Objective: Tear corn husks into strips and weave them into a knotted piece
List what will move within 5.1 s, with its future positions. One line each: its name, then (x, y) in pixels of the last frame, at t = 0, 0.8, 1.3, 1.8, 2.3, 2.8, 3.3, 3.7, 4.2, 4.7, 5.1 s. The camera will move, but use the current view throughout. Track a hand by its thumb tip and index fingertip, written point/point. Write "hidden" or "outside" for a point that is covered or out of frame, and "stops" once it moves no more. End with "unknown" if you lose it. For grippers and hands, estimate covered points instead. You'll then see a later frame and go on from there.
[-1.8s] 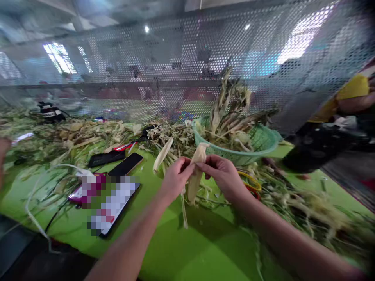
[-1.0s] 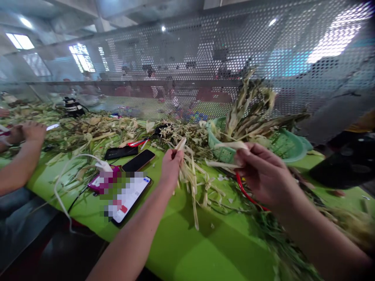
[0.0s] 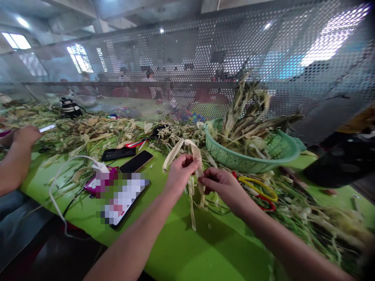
pale corn husk piece: (197, 161) (194, 159) (197, 158) (202, 157) (197, 158) (201, 157) (199, 156) (200, 157) (204, 156) (200, 156) (200, 158)
left hand: (201, 161)/(197, 162) (200, 165)/(197, 166) (205, 168)/(198, 168) (205, 166)/(205, 169) (204, 168)/(198, 168) (207, 170)/(202, 169) (203, 171)/(200, 168) (203, 173)/(200, 169) (209, 172)/(205, 171) (203, 168)/(200, 169) (204, 172)/(200, 170)
right hand: (198, 178)/(205, 184) (203, 175)/(201, 170) (203, 172)/(202, 173) (203, 172)/(209, 171) (204, 175)/(202, 172) (206, 172)/(208, 172) (207, 172)/(208, 170) (206, 173)/(206, 172) (207, 170)/(210, 171) (207, 171)/(207, 168) (208, 171)/(206, 172)

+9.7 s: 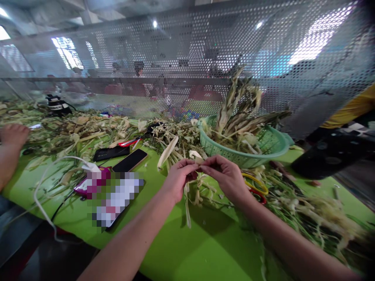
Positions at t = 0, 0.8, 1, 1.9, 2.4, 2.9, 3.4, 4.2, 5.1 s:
pale corn husk piece: (197, 159) (199, 157) (200, 157) (199, 159) (198, 160) (200, 157) (204, 166) (196, 156) (191, 153)
red and yellow handled scissors: (255, 187) (255, 187) (255, 187) (255, 187) (255, 187) hidden hidden (242, 186) (264, 187)
left hand: (200, 166)/(195, 166) (199, 163)/(197, 165) (199, 165)/(198, 167) (197, 164)/(196, 168) (198, 164)/(195, 166) (202, 166)/(199, 165) (204, 165)/(198, 165) (193, 161)/(191, 162) (188, 157)/(187, 160)
right hand: (201, 167)/(204, 167) (205, 161)/(209, 163) (202, 165)/(204, 164) (199, 169)/(200, 167) (200, 166)/(203, 165) (204, 164)/(209, 157) (203, 164)/(206, 167) (244, 180)/(240, 178) (262, 198)/(254, 177)

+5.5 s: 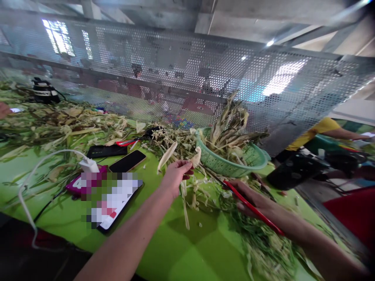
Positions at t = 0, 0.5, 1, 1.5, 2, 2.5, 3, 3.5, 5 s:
pale corn husk piece: (196, 159) (199, 161) (195, 168) (198, 167) (201, 170) (199, 168) (195, 166) (193, 164) (199, 166)
red and yellow handled scissors: (236, 193) (225, 189) (223, 189) (233, 190) (233, 191) (235, 190) (233, 197) (234, 197) (253, 198)
left hand: (193, 163)/(191, 165) (198, 166)/(196, 168) (197, 167)/(197, 168) (201, 169)/(200, 170) (203, 174)/(203, 175) (201, 171)/(200, 170) (198, 166)/(196, 166) (195, 164)/(194, 164) (199, 166)/(198, 166)
right hand: (234, 203)/(223, 180) (220, 195)/(209, 178) (217, 194)/(210, 186) (230, 198)/(219, 179) (226, 198)/(219, 185) (227, 198)/(222, 189) (227, 204)/(222, 196) (229, 203)/(224, 190) (206, 173)/(199, 170)

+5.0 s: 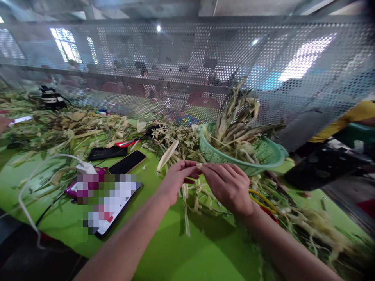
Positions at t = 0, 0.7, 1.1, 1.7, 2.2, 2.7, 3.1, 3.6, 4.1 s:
left hand: (199, 166)/(198, 166) (199, 171)/(196, 164) (198, 167)/(196, 169) (199, 168)/(199, 170) (200, 168)/(201, 170) (201, 168)/(200, 169) (200, 168)/(198, 172) (198, 169)/(193, 173) (199, 167)/(199, 174)
right hand: (207, 174)/(199, 171) (199, 171)/(201, 171) (202, 170)/(204, 170) (203, 169)/(204, 171) (201, 169)/(204, 169) (201, 169)/(205, 164) (202, 170)/(199, 169) (201, 174)/(196, 170) (202, 169)/(198, 169)

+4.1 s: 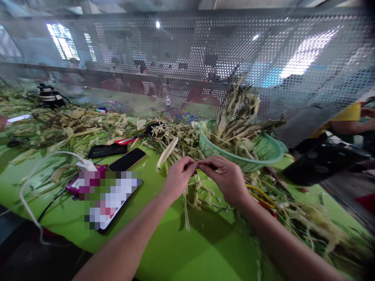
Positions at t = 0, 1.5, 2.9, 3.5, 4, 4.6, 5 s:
pale corn husk piece: (196, 164) (207, 160) (206, 168) (207, 169) (205, 166) (203, 164) (201, 162)
thin corn husk strip: (196, 195) (200, 185) (200, 179) (202, 181) (199, 181) (200, 173) (196, 173)
left hand: (199, 163)/(199, 170) (200, 185)/(199, 183) (206, 170)/(203, 168) (208, 171)/(205, 169) (206, 168)/(203, 169) (201, 167)/(200, 169) (199, 165)/(198, 167)
right hand: (202, 165)/(198, 165) (209, 160)/(209, 161) (206, 166)/(205, 168) (207, 168)/(208, 169) (207, 168)/(204, 170) (207, 165)/(206, 164) (202, 167)/(201, 166)

